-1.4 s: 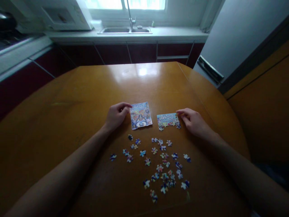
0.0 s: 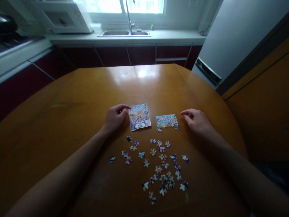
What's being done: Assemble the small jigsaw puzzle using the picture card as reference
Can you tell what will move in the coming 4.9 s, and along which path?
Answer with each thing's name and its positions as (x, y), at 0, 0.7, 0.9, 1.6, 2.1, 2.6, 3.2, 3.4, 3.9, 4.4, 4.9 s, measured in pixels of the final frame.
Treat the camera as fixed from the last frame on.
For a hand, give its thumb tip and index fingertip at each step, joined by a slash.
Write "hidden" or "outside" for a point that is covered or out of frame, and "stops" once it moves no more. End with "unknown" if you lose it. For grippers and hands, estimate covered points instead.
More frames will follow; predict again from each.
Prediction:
right hand: (184, 116)/(181, 115) (185, 116)/(181, 115) (185, 116)/(181, 115) (185, 117)/(181, 116) (182, 122)/(179, 123) (180, 125)/(177, 127) (179, 126)/(177, 128) (180, 124)/(179, 125) (178, 127)/(176, 128) (171, 141)/(169, 143) (174, 142)/(173, 145)

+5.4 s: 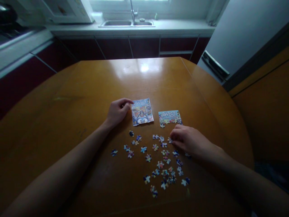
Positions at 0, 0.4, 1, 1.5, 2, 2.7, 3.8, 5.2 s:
right hand: (174, 141)/(172, 142) (175, 141)/(175, 143) (174, 132)/(173, 134) (177, 120)/(175, 121) (166, 138)/(167, 142) (168, 139)/(167, 141) (168, 139)/(167, 141) (180, 121)/(176, 115)

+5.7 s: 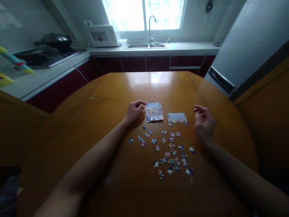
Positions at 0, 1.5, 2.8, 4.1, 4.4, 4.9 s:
yellowish patterned jigsaw piece: (147, 135) (147, 136) hidden (181, 123) stops
left hand: (143, 105)/(146, 105) (145, 136)/(146, 137) (178, 119)/(181, 119) (180, 123)/(180, 125) (179, 123)/(180, 124) (177, 123)/(181, 124)
right hand: (198, 113)/(194, 107) (200, 109)/(196, 107) (186, 118)/(184, 116) (184, 121)/(184, 120) (184, 122)/(184, 121) (187, 122)/(183, 124)

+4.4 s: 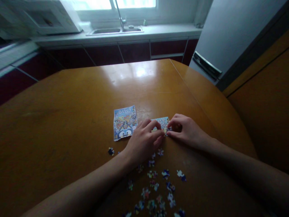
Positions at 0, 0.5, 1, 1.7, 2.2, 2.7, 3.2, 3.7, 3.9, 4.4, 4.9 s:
left hand: (162, 136)/(163, 137) (159, 137)/(165, 137) (154, 135)/(163, 134) (147, 123)/(157, 120) (133, 122)/(134, 121) (104, 126)/(112, 128) (99, 124)/(106, 128) (99, 125)/(107, 128) stops
right hand: (168, 132)/(169, 130) (173, 132)/(167, 138) (177, 124)/(172, 130) (178, 121)/(171, 122) (177, 120)/(171, 120) (176, 120)/(169, 121) (176, 120)/(170, 120) (176, 120)/(171, 120) (175, 119)/(170, 121) (176, 119)/(171, 120) (175, 122)/(170, 121)

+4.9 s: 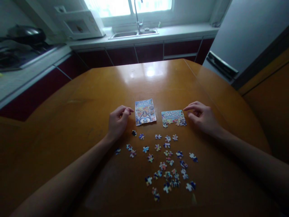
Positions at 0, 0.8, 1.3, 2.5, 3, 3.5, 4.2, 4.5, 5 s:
pale pink jigsaw piece: (175, 137) (175, 137) (175, 137) (176, 137) (175, 137) (179, 134) (181, 127) stops
right hand: (188, 113)/(184, 112) (185, 117)/(181, 117) (178, 139)/(174, 137) (180, 137)/(176, 137) (178, 137)/(179, 136) (184, 132)/(180, 131) (183, 129)/(183, 130) (182, 128)/(181, 129) (186, 122)/(184, 124)

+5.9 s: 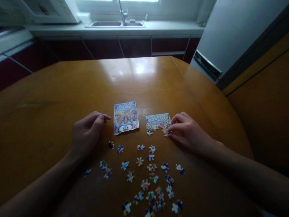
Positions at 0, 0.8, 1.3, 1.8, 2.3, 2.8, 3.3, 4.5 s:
right hand: (170, 133)/(169, 135) (173, 129)/(171, 132) (172, 133)/(166, 136) (176, 132)/(166, 137) (178, 131)/(166, 135) (175, 124)/(169, 127) (178, 119)/(172, 119) (165, 127)/(158, 121)

